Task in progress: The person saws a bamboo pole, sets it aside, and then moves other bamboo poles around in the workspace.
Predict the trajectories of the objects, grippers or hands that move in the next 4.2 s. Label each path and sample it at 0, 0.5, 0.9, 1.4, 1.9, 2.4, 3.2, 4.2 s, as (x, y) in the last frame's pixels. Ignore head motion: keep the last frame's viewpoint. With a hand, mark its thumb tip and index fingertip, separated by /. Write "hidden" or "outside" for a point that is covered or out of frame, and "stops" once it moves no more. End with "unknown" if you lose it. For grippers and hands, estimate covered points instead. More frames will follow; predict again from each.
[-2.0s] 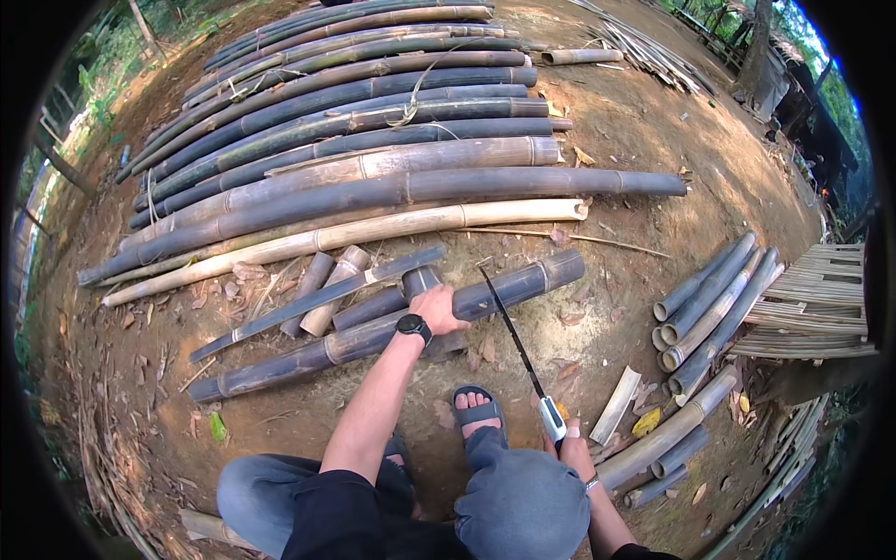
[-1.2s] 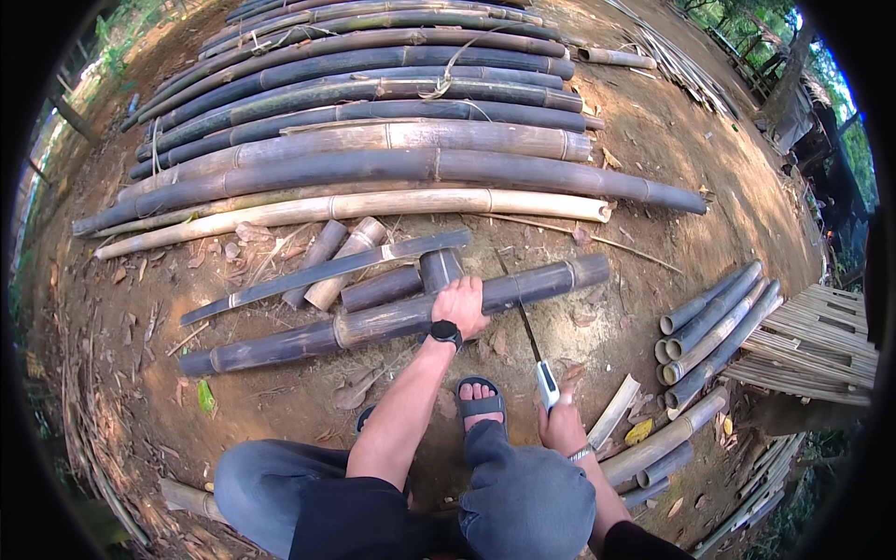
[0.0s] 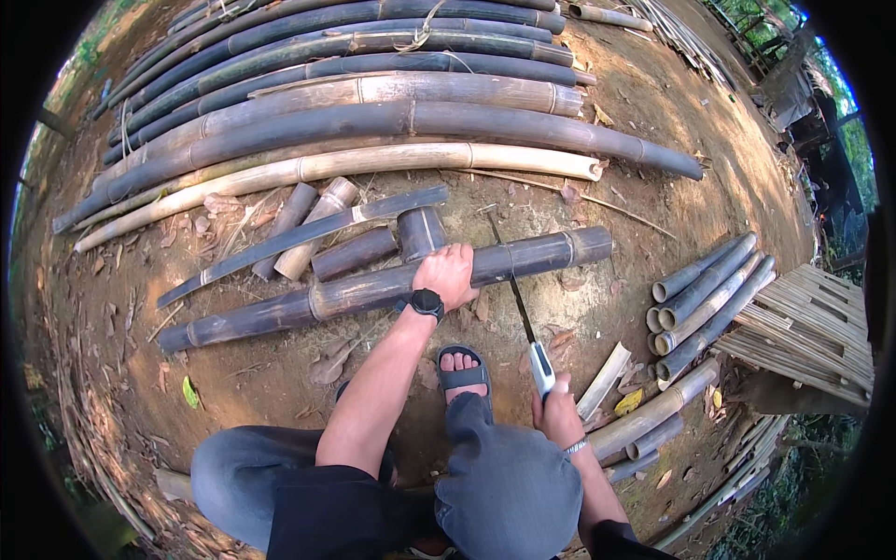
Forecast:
hand saw with white and black handle: (533, 343) (524, 306) (525, 322) (544, 349) (536, 337) (540, 323) (539, 339) (535, 350)
right hand: (535, 389)/(555, 376) (529, 366)/(549, 355) (527, 365)/(548, 350) (542, 396)/(563, 383) (536, 385)/(559, 369) (540, 365)/(560, 351) (543, 390)/(556, 383) (535, 397)/(554, 388)

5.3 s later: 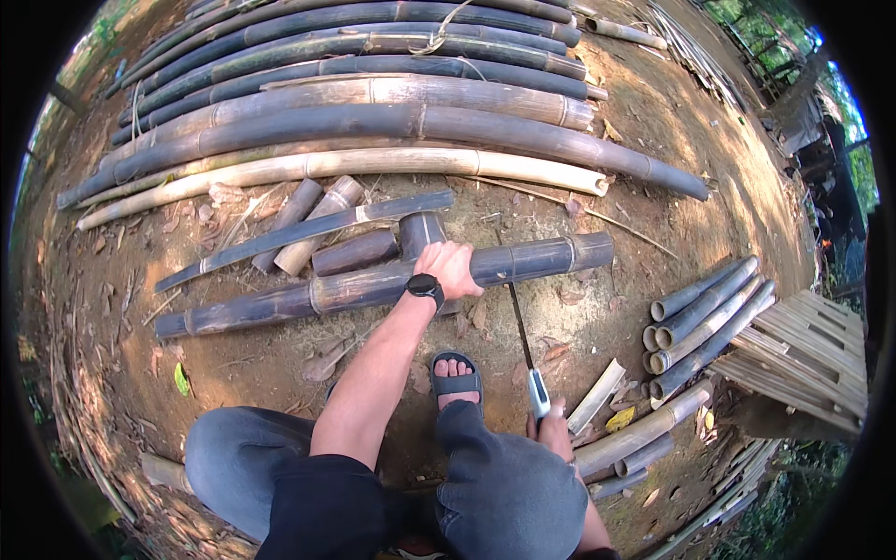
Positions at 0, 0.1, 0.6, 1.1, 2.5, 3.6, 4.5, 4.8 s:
hand saw with white and black handle: (531, 367) (522, 311) (520, 367) (509, 329) (541, 286) (594, 254) (609, 370) (582, 368)
thick dark bamboo pole: (384, 286) (388, 283) (366, 288) (343, 283) (352, 290) (349, 305) (356, 300) (348, 303)
short dark bamboo piece: hidden hidden hidden (537, 245) (517, 276) (544, 265) (554, 249) (548, 248)
left hand: (476, 288)/(462, 261) (482, 288)/(466, 258) (464, 293)/(444, 260) (462, 266)/(443, 234) (451, 272)/(447, 227) (488, 284)/(465, 256) (487, 289)/(469, 254) (480, 292)/(460, 255)
right hand: (530, 413)/(553, 402) (523, 365)/(546, 353) (521, 417)/(539, 407) (506, 379)/(527, 367) (511, 306)/(548, 298) (547, 285)/(590, 271) (581, 390)/(595, 396) (552, 303)/(586, 284)

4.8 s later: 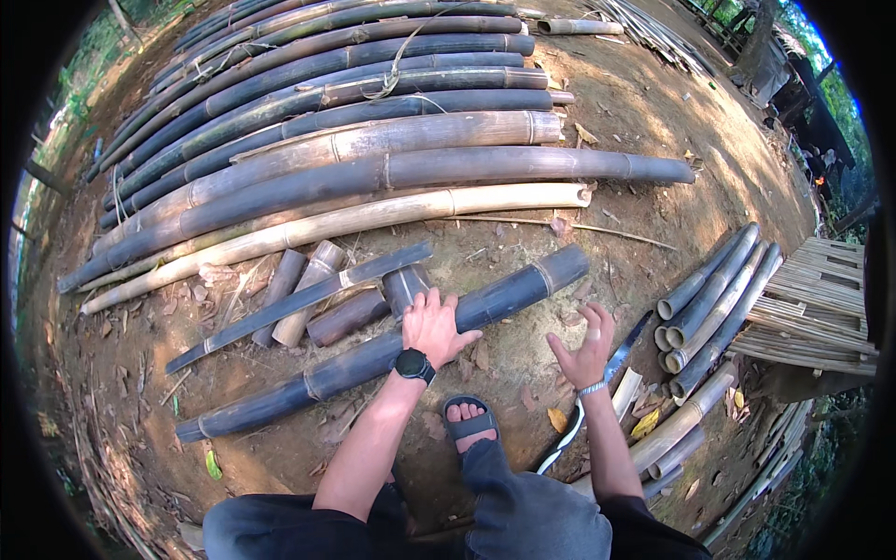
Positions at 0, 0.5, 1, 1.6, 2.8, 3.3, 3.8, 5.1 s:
thick dark bamboo pole: (347, 371) (344, 370) (332, 365) (343, 359) (347, 357) (343, 360) (348, 357) (345, 349)
short dark bamboo piece: (535, 281) (522, 287) (537, 301) (536, 303) (539, 311) (535, 317) (535, 313) (535, 300)
left hand: (476, 337)/(449, 304) (401, 369)/(377, 341) (409, 362)/(388, 330) (325, 389)/(316, 341) (329, 382)/(321, 343) (328, 385)/(320, 344) (327, 384)/(319, 344) (329, 375)/(320, 337)
right hand: (551, 334)/(582, 308) (528, 310)/(511, 276) (537, 323)/(528, 288) (553, 317)/(541, 281) (562, 328)/(548, 292) (564, 334)/(547, 302) (563, 331)/(543, 305) (557, 300)/(549, 275)

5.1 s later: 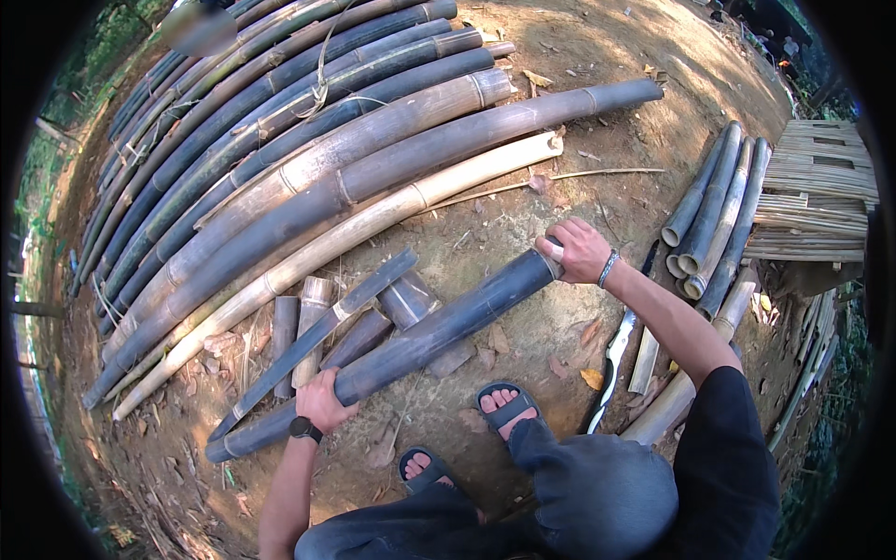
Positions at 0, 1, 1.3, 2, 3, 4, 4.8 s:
thick dark bamboo pole: (361, 378) (356, 383) (358, 384) (352, 388) (401, 313) (353, 337) (336, 347)
short dark bamboo piece: (532, 273) (538, 258) (538, 252) (593, 245) (638, 395) (695, 401) (699, 438)
left hand: (357, 404)/(336, 371) (359, 403)/(336, 372) (359, 406)/(336, 375) (355, 414)/(329, 378) (441, 356)/(440, 299) (413, 354)/(416, 299) (287, 353)/(272, 313)
right hand: (556, 263)/(539, 241) (548, 250)/(533, 230) (556, 239)/(539, 224) (598, 268)/(598, 233) (580, 395)/(609, 364) (614, 387)/(624, 369) (653, 421)/(666, 427)

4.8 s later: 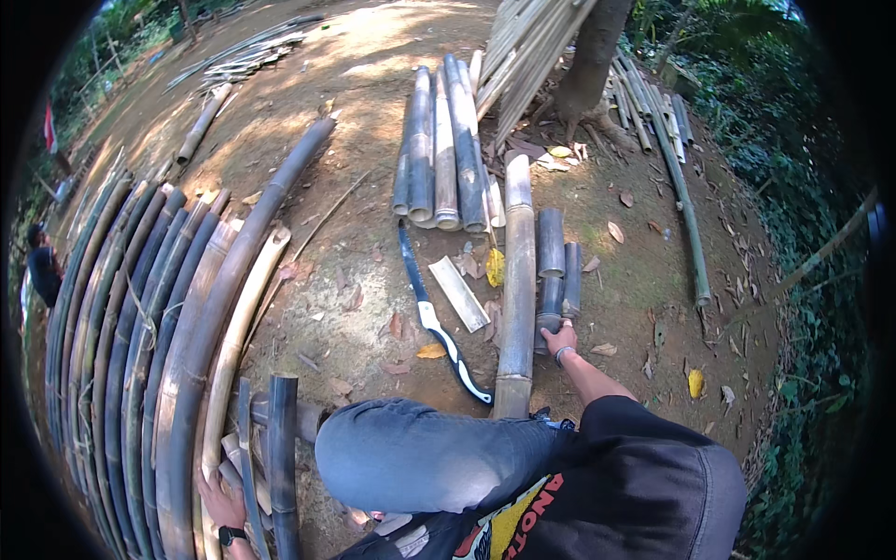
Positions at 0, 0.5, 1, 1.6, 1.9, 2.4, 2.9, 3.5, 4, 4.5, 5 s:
thick dark bamboo pole: (283, 469) (283, 469) (303, 487) (190, 387) (130, 326) (130, 385) (163, 486) (161, 487) (105, 349) (371, 204) (440, 135)
left hand: (237, 492)/(210, 473) (324, 558)/outside outside outside (218, 458)/(171, 430) (176, 423)/(168, 420) (148, 483)/(152, 480) (128, 502)/(138, 489) (185, 484)/(170, 485) (212, 504)/(206, 508) (228, 530)/(217, 533)
right hand: (542, 328)/(563, 319) (411, 292)/(403, 281) (309, 486)/(265, 478) (178, 449)/(167, 460) (102, 394)/(107, 435) (168, 371)/(142, 310) (261, 501)/(244, 456) (246, 467)/(208, 427) (269, 359)/(255, 312) (448, 338)/(470, 308) (456, 243)/(486, 232)

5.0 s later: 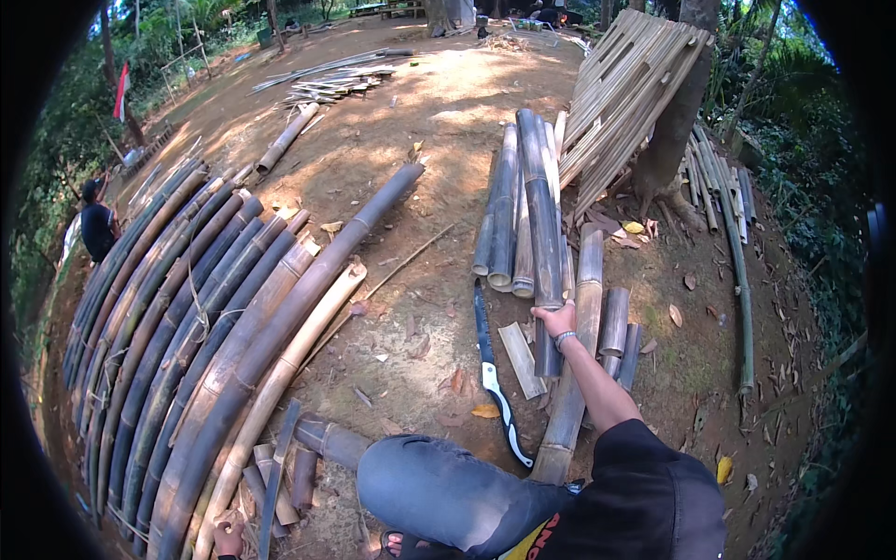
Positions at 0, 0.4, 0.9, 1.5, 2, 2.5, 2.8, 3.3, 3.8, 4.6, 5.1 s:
thick dark bamboo pole: (540, 210) (523, 191) (473, 203) (445, 206) stops
pale tan bamboo tube: (524, 231) (524, 231) (524, 231) (524, 231) (524, 231) (521, 205) (510, 205) (460, 254) (468, 205) stops
dark blue-gray bamboo tube: (550, 210) (550, 210) (550, 210) (550, 210) (550, 210) (550, 210) (550, 210) (550, 210) (537, 213) (509, 219) (493, 206)
left hand: (240, 525)/(226, 523) (244, 531)/(232, 531) (247, 532)/(232, 528) (245, 539)/(231, 531) (256, 542)/(243, 532) (258, 542)/(241, 533) (255, 539)/(240, 532) (258, 542)/(244, 536) (260, 540)/(238, 529) (262, 542)/(243, 534) (260, 545)/(246, 539)
right hand: (535, 310)/(563, 302) (520, 256)/(533, 235) (475, 286)/(482, 260) (487, 338)/(500, 334) (520, 290)/(551, 297) (504, 269)/(531, 279) (472, 276)/(495, 282) (457, 350)/(480, 345) (518, 293)/(547, 283) (504, 300)/(533, 294) (478, 273)/(504, 262)

